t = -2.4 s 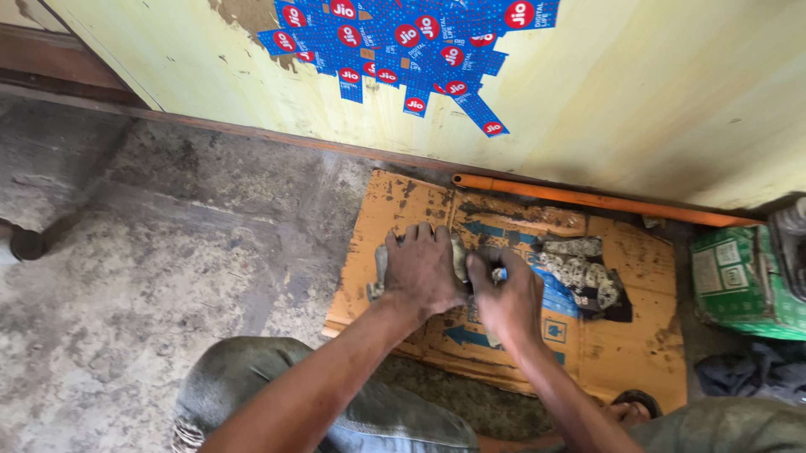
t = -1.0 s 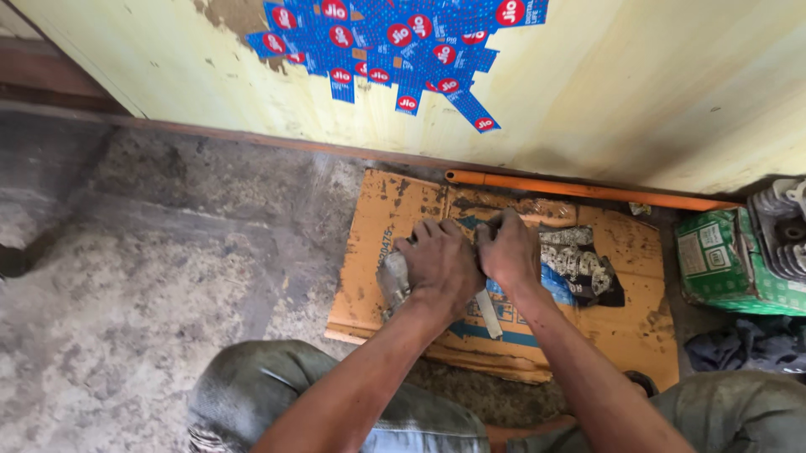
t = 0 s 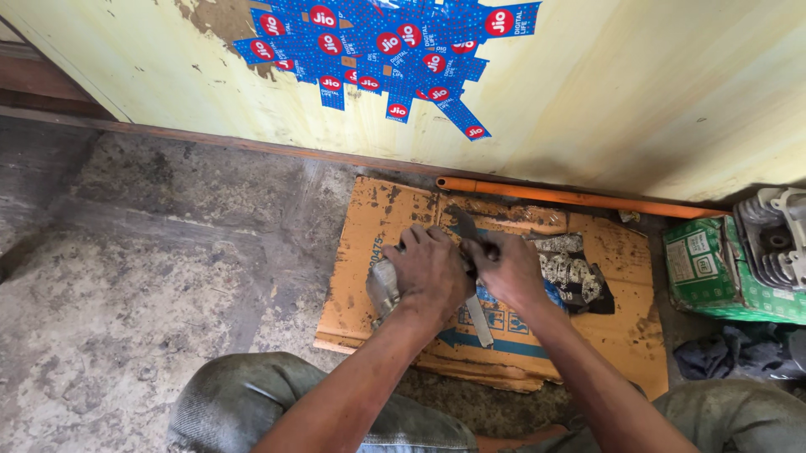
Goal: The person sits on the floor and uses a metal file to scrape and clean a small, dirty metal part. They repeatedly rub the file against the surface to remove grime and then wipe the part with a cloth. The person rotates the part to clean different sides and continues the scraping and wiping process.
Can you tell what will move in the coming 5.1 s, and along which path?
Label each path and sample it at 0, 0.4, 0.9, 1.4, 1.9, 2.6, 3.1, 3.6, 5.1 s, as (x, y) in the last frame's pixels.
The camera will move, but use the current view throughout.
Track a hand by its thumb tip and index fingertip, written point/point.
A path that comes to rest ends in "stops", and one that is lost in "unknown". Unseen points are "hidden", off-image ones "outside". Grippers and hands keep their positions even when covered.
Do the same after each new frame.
short dark scraper strip: (469, 232) (473, 234) (470, 233) (481, 229) (488, 208) (471, 234) (463, 241) (468, 236) (470, 305)
black and white patterned cloth: (570, 276) (570, 276) (570, 276) (570, 276) (570, 276) (570, 276) (570, 276) (570, 276) (559, 259)
right hand: (470, 247)/(473, 254) (470, 238)/(475, 242) (472, 252)/(471, 249) (480, 247)/(478, 260) (485, 229)/(483, 228) (476, 252)/(474, 245) (473, 258)/(474, 252) (474, 251)/(478, 253) (560, 273)/(573, 246)

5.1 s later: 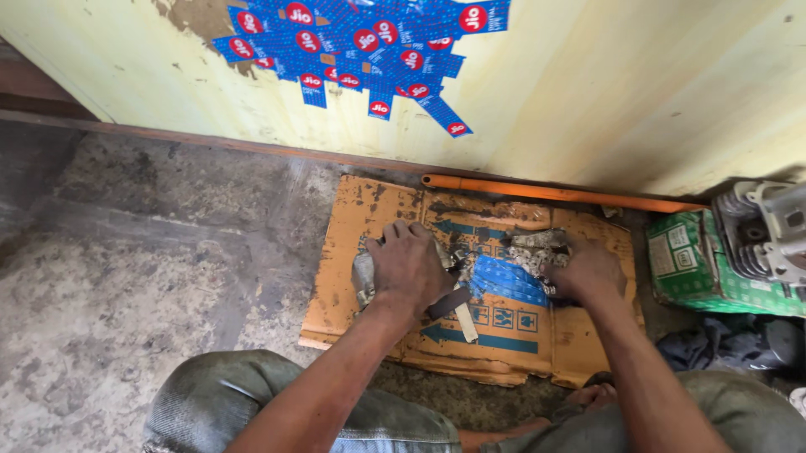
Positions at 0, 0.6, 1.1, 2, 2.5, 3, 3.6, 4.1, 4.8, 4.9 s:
silver metal engine cover: (394, 271) (401, 271) (398, 276) (384, 270) (397, 299) (400, 307) (399, 299) (398, 307) (416, 338) (414, 337)
long silver flat file blade: (463, 316) (463, 316) (463, 316) (463, 316) (456, 299) (473, 286) (435, 196) (478, 214) (515, 215) (512, 219)
black and white patterned cloth: (542, 255) (462, 254) (473, 206) (534, 261) (577, 285) stops
left hand: (459, 279)/(410, 238) (453, 273)/(423, 255) (447, 277)/(417, 242) (452, 260)/(396, 218) (464, 259)/(391, 241) (472, 258)/(442, 214) (427, 189)/(428, 191) (465, 249)/(446, 204) (467, 269)/(459, 279) (453, 252)/(451, 280)
right hand: (545, 270)/(558, 242) (463, 260)/(466, 245) (473, 196)/(481, 196) (530, 284)/(548, 238) (479, 334)/(477, 309) (495, 317)/(494, 299) (486, 285)/(476, 273) (473, 257)/(466, 261) (486, 247)/(482, 247) (482, 250)/(479, 250)

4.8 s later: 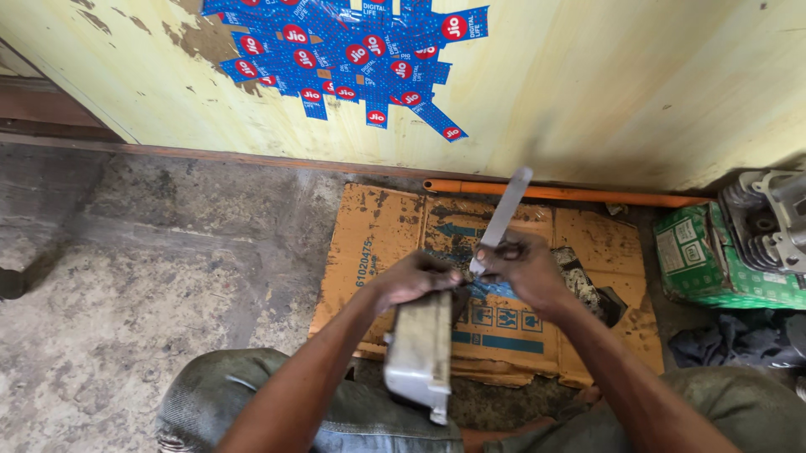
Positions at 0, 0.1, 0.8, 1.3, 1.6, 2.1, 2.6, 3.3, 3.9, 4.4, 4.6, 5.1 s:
silver metal engine cover: (419, 345) (418, 344) (450, 348) (457, 353) (450, 349) (451, 352) (453, 356) (451, 355) (454, 359) stops
long silver flat file blade: (501, 220) (499, 223) (478, 240) (466, 248) (490, 245) (476, 244) (465, 270) (484, 246) (464, 259) (457, 265) (473, 255) (471, 254)
left hand: (463, 275)/(458, 285) (450, 258)/(450, 286) (463, 269)/(465, 279) (464, 273)/(464, 282) (458, 263)/(461, 279) (458, 268)/(462, 284) (456, 272)/(461, 282) stops
right hand: (481, 253)/(478, 252) (477, 256)/(475, 256) (463, 272)/(463, 265) (475, 283)/(460, 270) (471, 276)/(471, 271) (469, 280)/(467, 281) (471, 286)/(460, 284) (464, 277)/(462, 272) (458, 279)/(456, 272) (457, 288)/(450, 278) (469, 290)/(463, 286) (473, 291)/(468, 288)

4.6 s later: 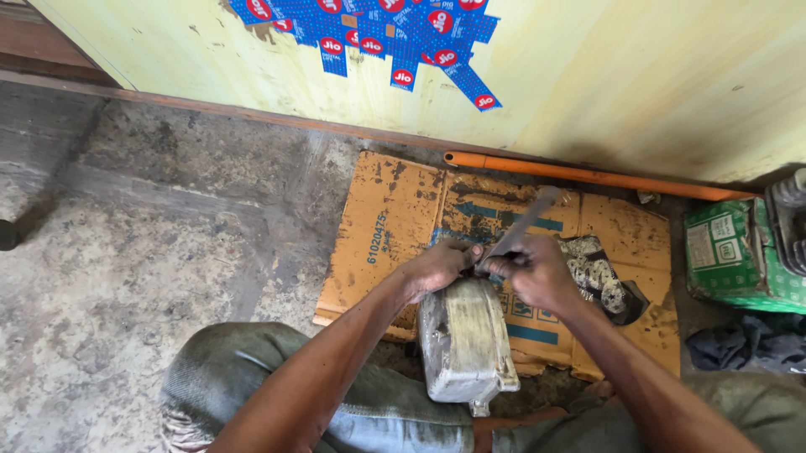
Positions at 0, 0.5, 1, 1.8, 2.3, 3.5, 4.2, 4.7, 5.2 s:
long silver flat file blade: (518, 228) (512, 227) (503, 248) (515, 249) (521, 250) (540, 246) (545, 243) (543, 237) (534, 232)
right hand: (494, 264)/(488, 259) (497, 266)/(492, 262) (481, 269)/(478, 264) (486, 271)/(481, 266) (489, 257)/(489, 253) (496, 275)/(497, 270) (501, 265)/(499, 259) (496, 266)/(504, 260) (492, 265)/(504, 255)

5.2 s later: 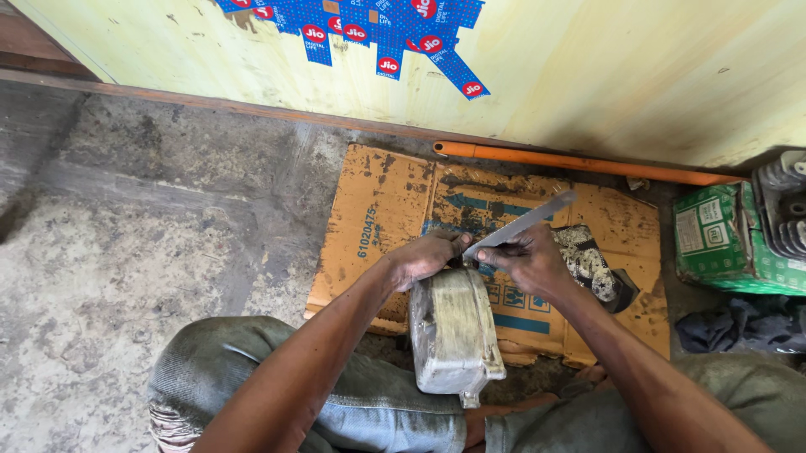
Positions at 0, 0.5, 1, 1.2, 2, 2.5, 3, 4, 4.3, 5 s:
silver metal engine cover: (455, 328) (457, 327) (454, 330) (455, 329) (457, 325) (457, 327) (461, 327) (494, 323) (479, 319) (424, 290)
long silver flat file blade: (520, 224) (516, 226) (515, 224) (513, 224) (507, 257) hidden hidden hidden hidden (491, 248)
black and white patterned cloth: (594, 269) (594, 269) (594, 269) (594, 269) (594, 269) (517, 252) (494, 249) (495, 244) (492, 238) (623, 283)
left hand: (472, 236)/(476, 256) (471, 235)/(473, 261) (472, 239)/(473, 262) (472, 238)/(475, 259) (473, 235)/(479, 258) (467, 242)/(476, 254) (459, 233)/(468, 230) (457, 243)/(477, 253) (446, 225)/(468, 235) (411, 178)/(424, 215)
right hand: (480, 258)/(492, 248) (482, 263)/(482, 255) (481, 262)/(484, 257) (479, 263)/(483, 254) (529, 285)/(528, 267) (504, 244)/(504, 231) (474, 243)/(483, 242) (485, 261)/(470, 246) (474, 253)/(464, 243) (552, 258)/(555, 247)

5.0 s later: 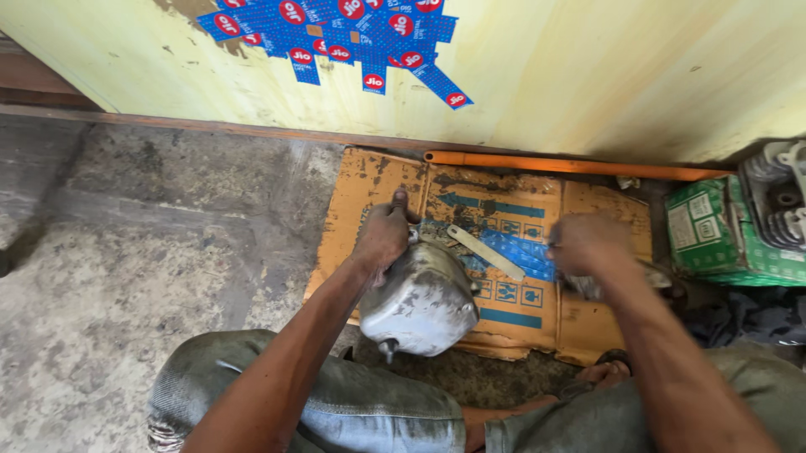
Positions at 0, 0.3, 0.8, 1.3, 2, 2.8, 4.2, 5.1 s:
silver metal engine cover: (419, 298) (431, 288) (430, 296) (445, 293) (447, 298) (448, 302) (375, 286) (345, 239)
long silver flat file blade: (486, 253) (479, 246) (513, 197) (508, 216) (496, 222) (471, 227) (435, 268) (400, 271)
left hand: (400, 189)/(417, 224) (399, 187)/(422, 223) (452, 214)/(440, 225) (453, 208)/(452, 238) (453, 218)/(465, 227) (454, 224)/(467, 233) (416, 303)/(382, 241) (380, 236)/(341, 179)
right hand: (546, 260)/(549, 249) (504, 273)/(507, 251) (481, 225)/(475, 211) (466, 229)/(470, 221) (459, 229)/(461, 231) (459, 235)/(454, 233) (443, 279)/(435, 263) (417, 284)/(405, 271)

